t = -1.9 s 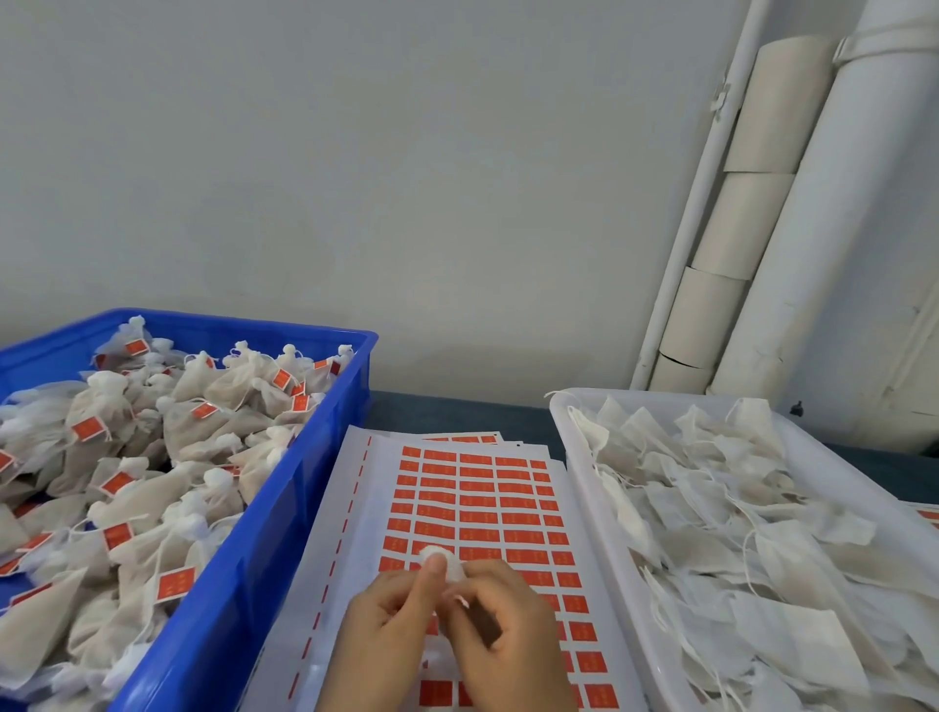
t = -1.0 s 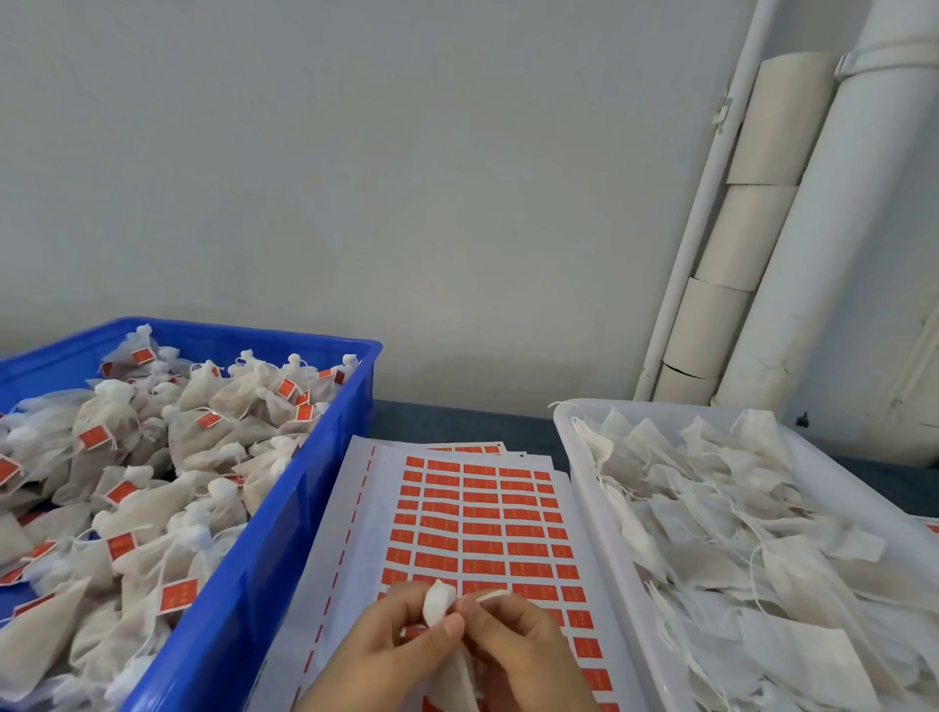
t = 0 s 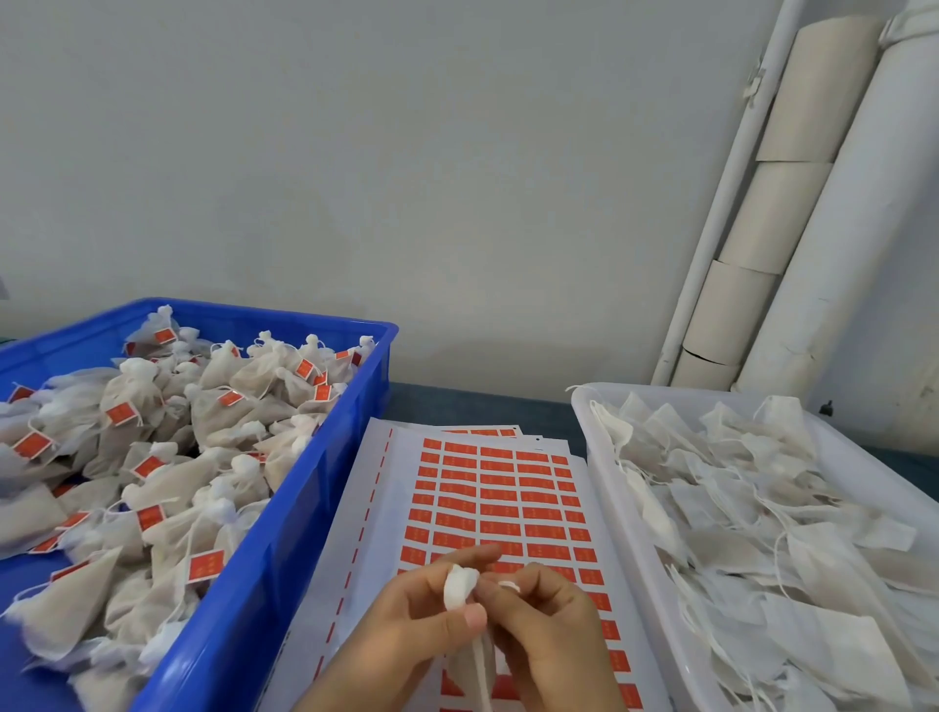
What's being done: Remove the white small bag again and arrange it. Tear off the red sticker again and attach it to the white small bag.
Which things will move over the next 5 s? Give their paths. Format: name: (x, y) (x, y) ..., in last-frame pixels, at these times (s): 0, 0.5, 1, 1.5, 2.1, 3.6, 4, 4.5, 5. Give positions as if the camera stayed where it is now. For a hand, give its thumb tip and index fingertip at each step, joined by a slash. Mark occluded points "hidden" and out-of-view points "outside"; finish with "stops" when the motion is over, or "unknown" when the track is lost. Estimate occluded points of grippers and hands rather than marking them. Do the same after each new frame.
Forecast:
small white drawstring bag: (471, 650) (466, 616) (480, 647) (488, 662) (478, 658) (451, 636) (455, 640) (469, 648) (491, 628)
left hand: (495, 609)/(502, 561) (497, 589)/(473, 555) (499, 614)/(485, 588) (486, 597)/(486, 594) (473, 585)/(491, 583) (458, 580)/(440, 592) (458, 578)/(435, 594) (474, 580)/(472, 566) (515, 649)/(496, 586)
right hand: (467, 591)/(482, 610) (475, 584)/(489, 592) (475, 584)/(484, 595) (474, 578)/(464, 581) (466, 596)/(459, 593) (458, 591)/(464, 595) (457, 602)/(465, 575) (469, 577)/(477, 584) (485, 577)/(489, 581)

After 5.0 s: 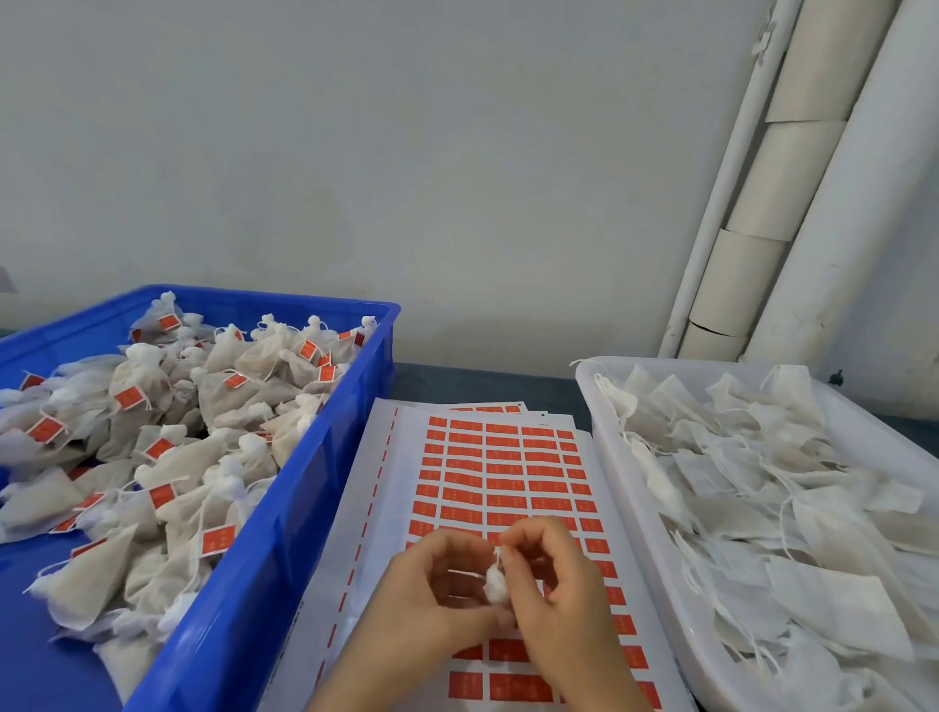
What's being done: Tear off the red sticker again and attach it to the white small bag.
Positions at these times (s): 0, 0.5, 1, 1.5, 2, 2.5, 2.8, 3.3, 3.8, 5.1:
small white drawstring bag: (497, 595) (482, 598) (479, 594) (493, 614) (495, 631) (493, 633) (493, 625) (493, 634) (509, 658) (464, 619)
left hand: (522, 613)/(502, 554) (475, 566)/(479, 557) (501, 596)/(483, 561) (505, 610)/(484, 562) (506, 613)/(482, 546) (480, 593)/(490, 585) (488, 589)/(488, 587) (482, 580)/(486, 593) (509, 601)/(504, 614) (452, 551)/(468, 571)
right hand: (491, 547)/(495, 549) (483, 564)/(493, 561) (483, 552)/(477, 563) (487, 554)/(485, 556) (479, 565)/(478, 574) (477, 567)/(475, 582) (484, 564)/(481, 578) (489, 559)/(491, 574) (509, 546)/(515, 550) (516, 534)/(515, 529)

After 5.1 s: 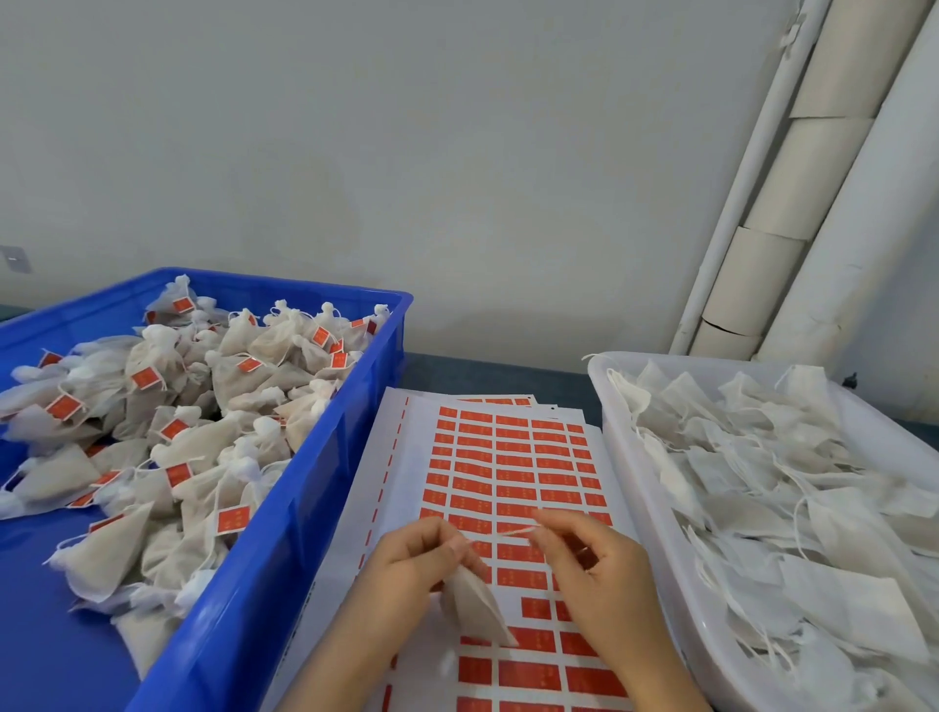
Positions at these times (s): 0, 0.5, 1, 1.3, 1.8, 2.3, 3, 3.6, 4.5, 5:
small white drawstring bag: (474, 606) hidden hidden hidden (362, 607) (361, 605) (360, 618) (356, 616) (360, 613) (365, 617)
red sticker: hidden (440, 568) (440, 568) (438, 572) (429, 558) (426, 557) (424, 554) (428, 555) (426, 545) (435, 542)
left hand: (462, 539)/(478, 559) (366, 501)/(378, 517) (461, 566)/(413, 550) (446, 562)/(416, 552) (417, 543)/(395, 538) (412, 542)/(393, 541) (411, 543)/(391, 545) (409, 536)/(380, 542) (413, 527)/(390, 532) (407, 529)/(397, 543)
right hand: (527, 525)/(526, 520) (525, 539)/(524, 516) (503, 547)/(506, 518) (470, 552)/(468, 519) (416, 546)/(414, 530) (405, 556)/(404, 547) (410, 560)/(402, 536) (408, 572)/(405, 527) (418, 536)/(414, 544) (431, 518)/(428, 526)

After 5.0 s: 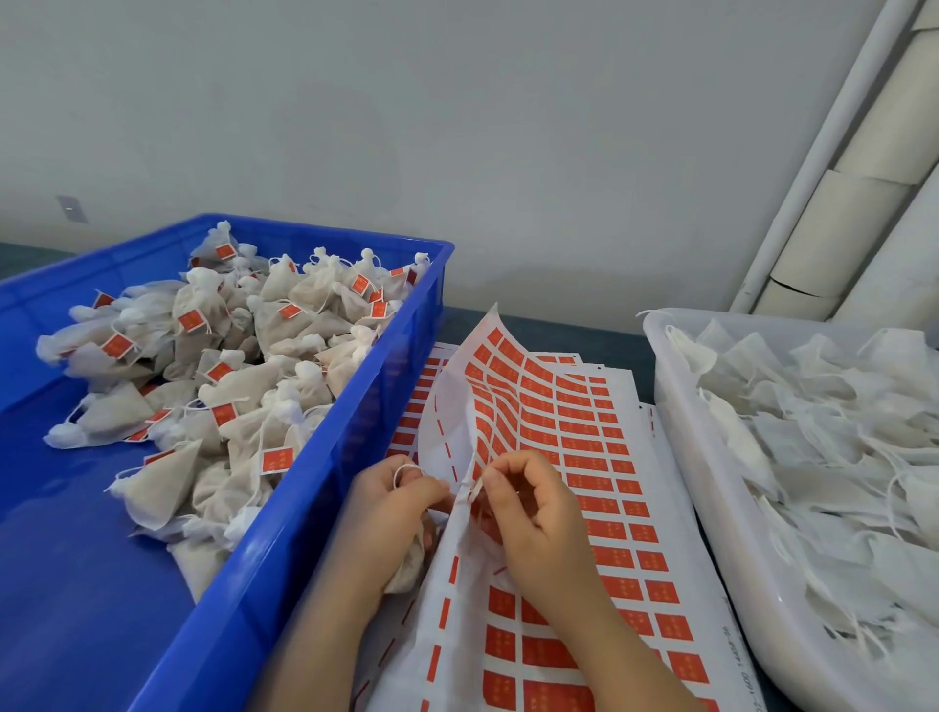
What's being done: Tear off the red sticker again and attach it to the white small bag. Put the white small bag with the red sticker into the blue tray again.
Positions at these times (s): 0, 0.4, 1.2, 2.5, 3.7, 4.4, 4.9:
red sticker: (480, 495) (480, 494) (477, 516) (463, 524) (467, 507) (478, 512) (480, 515)
left hand: (450, 481)/(440, 493) (489, 513)/(450, 504) (451, 495)/(422, 496) (448, 496)/(426, 498) (467, 485)/(455, 486) stops
right hand: (477, 471)/(473, 479) (486, 458)/(480, 470) (506, 465)/(504, 455) (454, 524)/(428, 502) (454, 516)/(446, 505) (463, 521)/(472, 525) (476, 510)/(453, 500)

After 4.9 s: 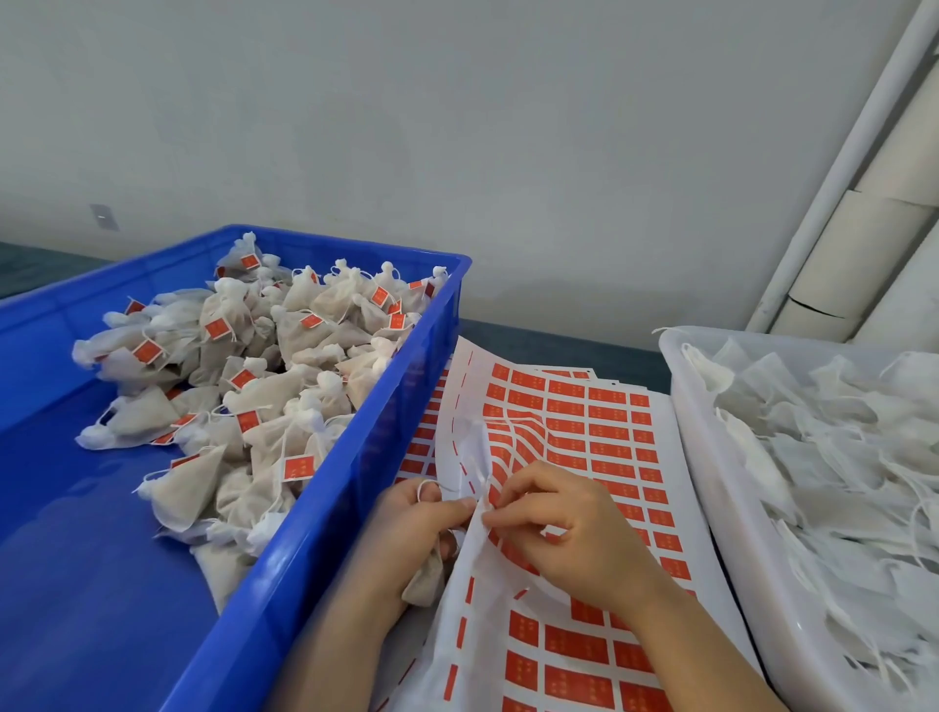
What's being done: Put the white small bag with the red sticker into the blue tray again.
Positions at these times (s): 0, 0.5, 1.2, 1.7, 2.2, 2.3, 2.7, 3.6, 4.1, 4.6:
small white drawstring bag: (425, 577) (422, 578) (418, 549) (420, 543) hidden hidden hidden (517, 663) (562, 648) (566, 636)
red sticker: (494, 529) (512, 539) (591, 520) (581, 517) (531, 591) (527, 605) (616, 501) (573, 529) (591, 514) (663, 490)
left hand: (479, 498)/(453, 509) (483, 507)/(455, 499) (473, 490)/(443, 489) (485, 482)/(451, 477) (513, 522)/(538, 506) (516, 525)/(535, 515) (489, 446)/(498, 461) (576, 519)/(598, 567) (616, 543)/(606, 530) (576, 539)/(599, 532)
right hand: (491, 524)/(469, 513) (508, 529)/(495, 534) (609, 514)/(612, 527) (593, 505)/(596, 512) (534, 631)/(531, 622) (526, 645)/(524, 635) (622, 492)/(623, 486) (568, 536)/(537, 528) (590, 510)/(560, 487) (660, 485)/(627, 461)

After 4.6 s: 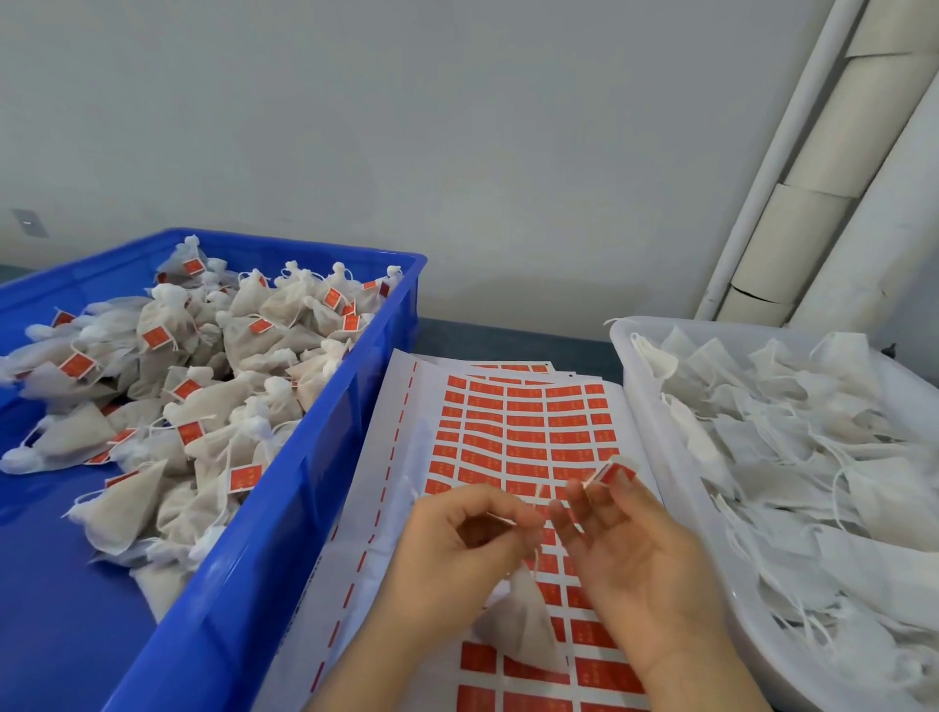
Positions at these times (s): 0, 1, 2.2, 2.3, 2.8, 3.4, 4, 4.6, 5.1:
small white drawstring bag: (521, 624) (526, 626) (528, 621) (528, 620) (526, 621) (524, 624) (523, 616) (521, 610) (518, 603)
red sticker: (609, 474) (531, 521) (535, 509) (536, 504) (533, 503) (527, 502) (536, 497) (528, 497) (523, 491)
left hand: (531, 528)/(549, 519) (552, 544)/(557, 488) (543, 523)/(548, 485) (544, 521)/(540, 477) (530, 507)/(511, 468) (524, 498)/(502, 473) (525, 499)/(534, 489) (520, 495)/(525, 494) (517, 494)/(519, 492)
right hand: (605, 469)/(576, 449) (535, 527)/(518, 507) (527, 516)/(519, 496) (526, 513)/(522, 494) (531, 505)/(519, 497) (532, 513)/(506, 500) (541, 517)/(517, 492) (527, 506)/(538, 459) (522, 503)/(520, 490)

